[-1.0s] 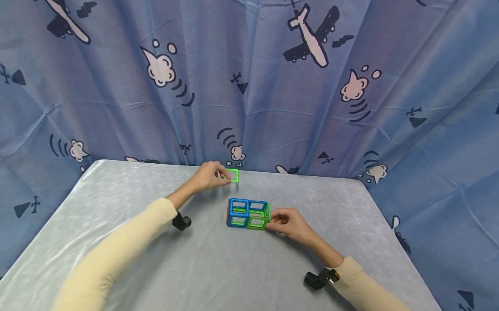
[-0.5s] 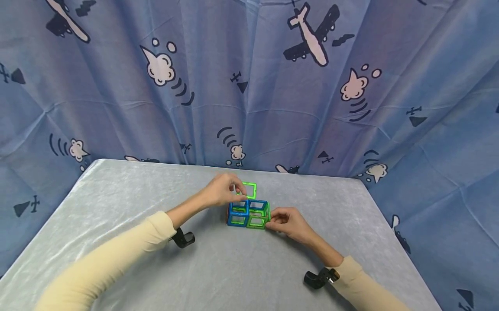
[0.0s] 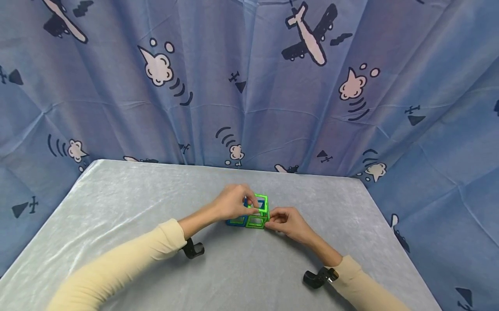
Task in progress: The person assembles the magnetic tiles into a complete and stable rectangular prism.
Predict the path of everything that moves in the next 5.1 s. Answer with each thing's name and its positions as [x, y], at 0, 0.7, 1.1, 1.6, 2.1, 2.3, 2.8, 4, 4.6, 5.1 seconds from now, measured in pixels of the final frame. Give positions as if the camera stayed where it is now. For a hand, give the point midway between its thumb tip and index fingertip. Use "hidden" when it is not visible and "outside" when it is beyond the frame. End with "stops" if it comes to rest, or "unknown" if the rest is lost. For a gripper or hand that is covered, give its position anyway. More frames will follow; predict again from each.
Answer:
left hand: [266, 211] [268, 217] [268, 216] [251, 203] [242, 205] [242, 205] [242, 206] [241, 206] [239, 212] [238, 211]
right hand: [273, 222] [274, 222] [273, 222] [274, 222] [277, 210] [276, 209] [273, 209] [274, 210] [270, 216] [270, 217]

